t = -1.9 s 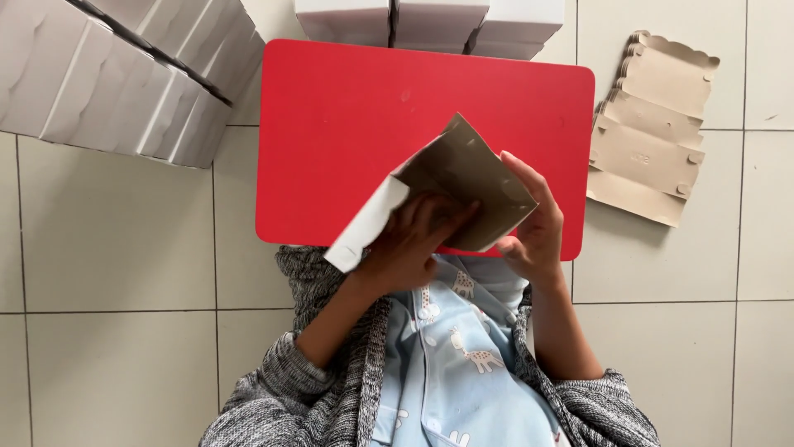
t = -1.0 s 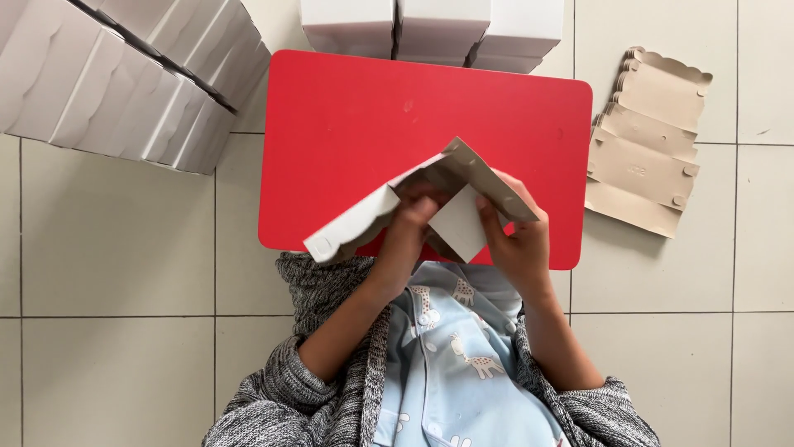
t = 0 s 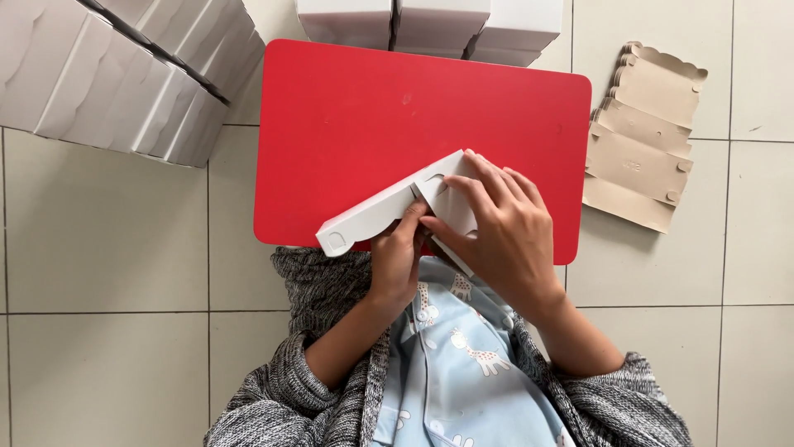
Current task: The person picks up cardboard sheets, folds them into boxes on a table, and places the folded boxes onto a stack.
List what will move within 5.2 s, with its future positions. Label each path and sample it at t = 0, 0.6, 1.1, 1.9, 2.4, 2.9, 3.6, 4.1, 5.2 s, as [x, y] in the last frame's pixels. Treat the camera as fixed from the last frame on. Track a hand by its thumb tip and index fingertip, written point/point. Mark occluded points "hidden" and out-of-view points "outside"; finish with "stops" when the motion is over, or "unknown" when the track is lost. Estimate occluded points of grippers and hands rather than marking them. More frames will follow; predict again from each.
white cardboard box with scalloped lid: [419, 205] [417, 204] [412, 204] [428, 200] [425, 200] [429, 194] [427, 190] [447, 187] [453, 205]
left hand: [424, 205]/[427, 199] [425, 195]/[434, 191] [422, 196]/[435, 187] [468, 240]/[468, 224] [458, 231]/[451, 219] [462, 223]/[457, 210] [453, 215]/[457, 200] [281, 210]/[309, 201] [433, 203]/[418, 158]
right hand: [427, 216]/[452, 182] [454, 195]/[449, 189] [436, 198]/[433, 194] [439, 198]/[442, 172] [463, 228]/[482, 211] [476, 215]/[480, 219] [463, 226]/[464, 221] [540, 164]/[524, 163] [450, 276]/[453, 196]

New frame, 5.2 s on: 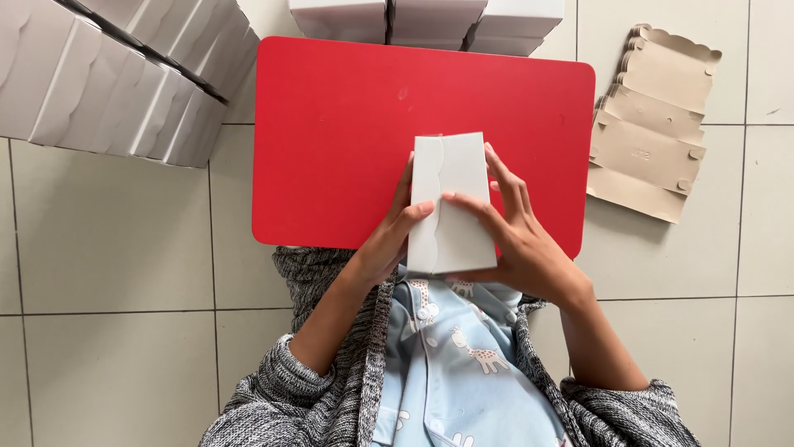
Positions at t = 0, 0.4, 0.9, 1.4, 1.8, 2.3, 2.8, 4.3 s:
white cardboard box with scalloped lid: [449, 204] [447, 197] [444, 184] [450, 166] [461, 157] outside outside outside
brown and white cardboard box sheet: [653, 125] [653, 125] [653, 125] [653, 125] [653, 125] [653, 125] [653, 125] [641, 147]
left hand: [428, 202]/[413, 156] [429, 195]/[411, 148] [429, 188]/[407, 133] [457, 228]/[477, 152] [441, 206]/[425, 153] [506, 39]/outside outside [587, 176]/[588, 169]
right hand: [447, 275]/[447, 195] [456, 306]/[459, 172] [441, 262]/[439, 191] [485, 180]/[525, 131] [514, 170]/[508, 164] [602, 9]/[580, 43] outside [603, 208]/[612, 182]

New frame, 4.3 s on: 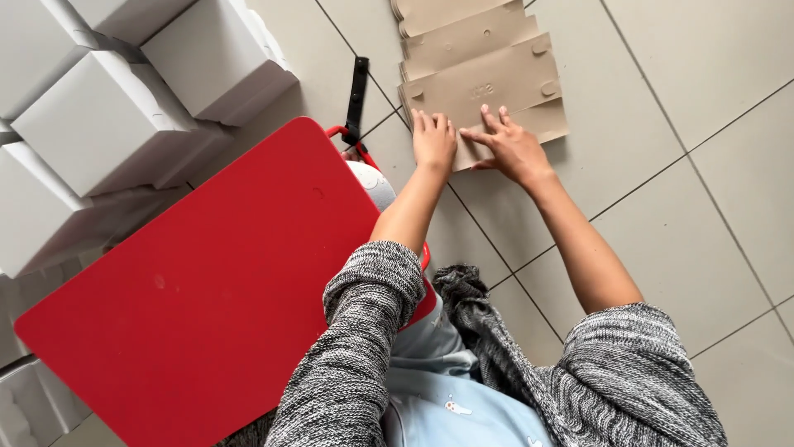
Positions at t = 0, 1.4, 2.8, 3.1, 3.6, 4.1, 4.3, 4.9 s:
brown and white cardboard box sheet: [478, 68] hidden [224, 297] [228, 324] [256, 304] [255, 296] [257, 302] [267, 297]
left hand: [448, 133]/[450, 120] [469, 102]/[477, 66] [266, 412]/[243, 380] [227, 436]/[229, 426] [225, 345]/[155, 339] [195, 333]/[153, 310] [203, 325]/[166, 306] [231, 301]/[200, 277]

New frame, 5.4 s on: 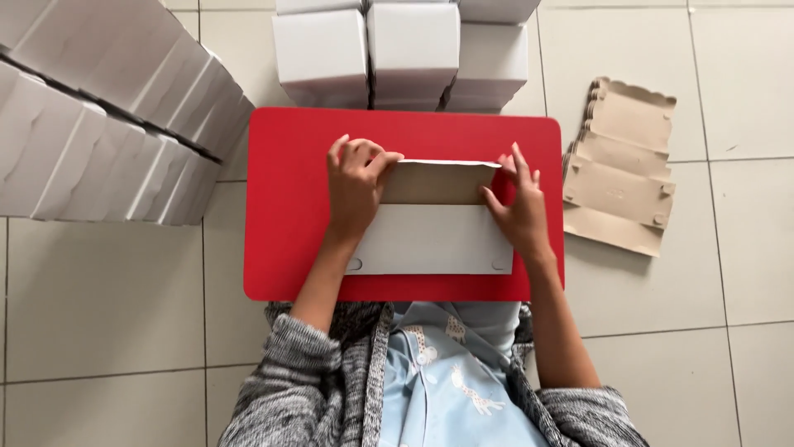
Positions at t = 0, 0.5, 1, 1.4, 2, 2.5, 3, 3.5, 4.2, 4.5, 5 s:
brown and white cardboard box sheet: [432, 216] [434, 198] [388, 201] [389, 205] [387, 212] [387, 211] [384, 204] [386, 204] [409, 228] [402, 220] [395, 214]
left hand: [400, 163]/[399, 157] [439, 221]/[434, 204] [448, 238]/[430, 236] [440, 240]/[444, 232] [442, 245]/[451, 229] [434, 245]/[449, 228] [429, 244]/[439, 225] [432, 243]/[436, 237] [386, 307]/[364, 218] [421, 368]/[421, 250] [433, 295]/[422, 266]
right hand: [483, 191]/[508, 148] [517, 195]/[526, 189] [467, 228]/[465, 229] [453, 236]/[457, 241] [457, 236]/[463, 236] [454, 237]/[458, 239] [447, 242]/[451, 242] [441, 249]/[461, 228] [495, 220]/[493, 209] [475, 251]/[472, 248] [450, 256]/[453, 263]

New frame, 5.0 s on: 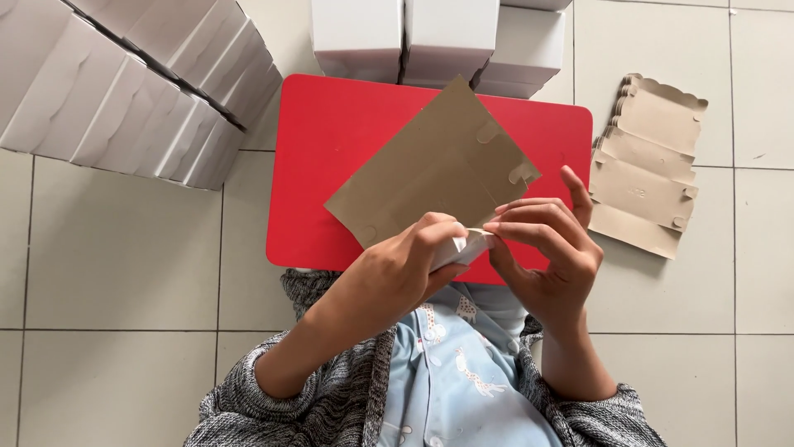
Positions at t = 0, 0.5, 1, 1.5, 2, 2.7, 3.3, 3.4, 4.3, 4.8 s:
brown and white cardboard box sheet: [434, 184] [435, 195] [431, 189] [440, 177] [437, 176] [420, 175] [375, 187] [371, 186] [387, 192] [384, 194]
left hand: [464, 268]/[457, 237] [463, 279]/[457, 266] [459, 277]/[493, 280] [324, 271]/[360, 224] [445, 262]/[452, 230] [430, 242]/[446, 230] [420, 249]/[407, 270] [418, 246]/[405, 269] [431, 248]/[440, 249] [438, 250]/[443, 248]
right hand: [485, 229]/[489, 236] [465, 242]/[464, 241] [485, 268]/[496, 228] [440, 257]/[438, 228] [548, 217]/[573, 190] [506, 217]/[543, 166] [443, 275]/[456, 254] [461, 260]/[477, 251] [451, 250]/[461, 264] [446, 248]/[452, 258]

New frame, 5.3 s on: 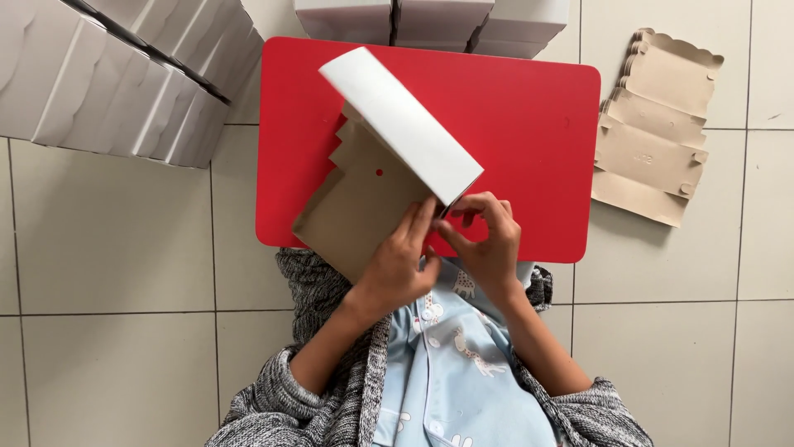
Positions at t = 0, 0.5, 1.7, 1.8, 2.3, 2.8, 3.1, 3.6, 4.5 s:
brown and white cardboard box sheet: [385, 159] [370, 163] [357, 167] [363, 166] [365, 148] [420, 164] [421, 166] [426, 165] [437, 159]
left hand: [427, 252]/[438, 196] [410, 221]/[416, 212] [424, 228]/[425, 212] [432, 235]/[431, 213] [403, 194]/[438, 180] [442, 267]/[472, 201] [469, 238]/[460, 236] [433, 166]/[438, 171] [409, 155]/[420, 164]
right hand: [437, 215]/[454, 207] [433, 224]/[443, 216] [435, 226]/[430, 226] [432, 228]/[433, 227] [522, 202]/[480, 160] [495, 217]/[509, 157] [509, 189]/[522, 136] [496, 180]/[500, 143] [512, 145]/[493, 120]

